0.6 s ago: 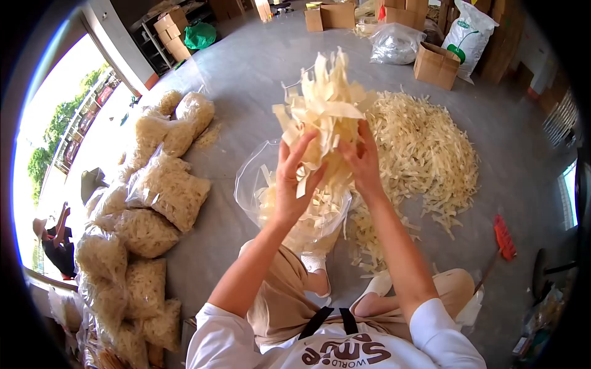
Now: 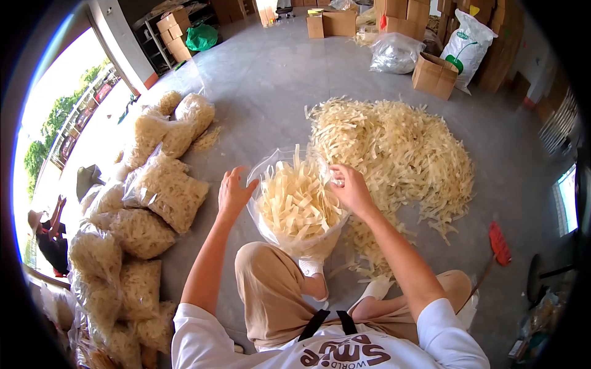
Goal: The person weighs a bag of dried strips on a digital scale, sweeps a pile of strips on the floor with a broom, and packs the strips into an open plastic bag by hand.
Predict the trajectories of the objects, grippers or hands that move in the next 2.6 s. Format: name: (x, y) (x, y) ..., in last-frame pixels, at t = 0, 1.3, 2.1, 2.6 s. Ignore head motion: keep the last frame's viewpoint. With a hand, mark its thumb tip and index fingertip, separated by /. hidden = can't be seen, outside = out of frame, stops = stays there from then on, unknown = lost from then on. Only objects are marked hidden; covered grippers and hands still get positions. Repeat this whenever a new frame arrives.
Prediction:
left hand: (254, 184)/(242, 170) (231, 160)/(209, 155) (246, 199)/(247, 204) (215, 181)/(218, 189)
right hand: (327, 186)/(333, 166) (348, 199)/(355, 186) (344, 200)/(349, 203) (340, 195)/(341, 199)

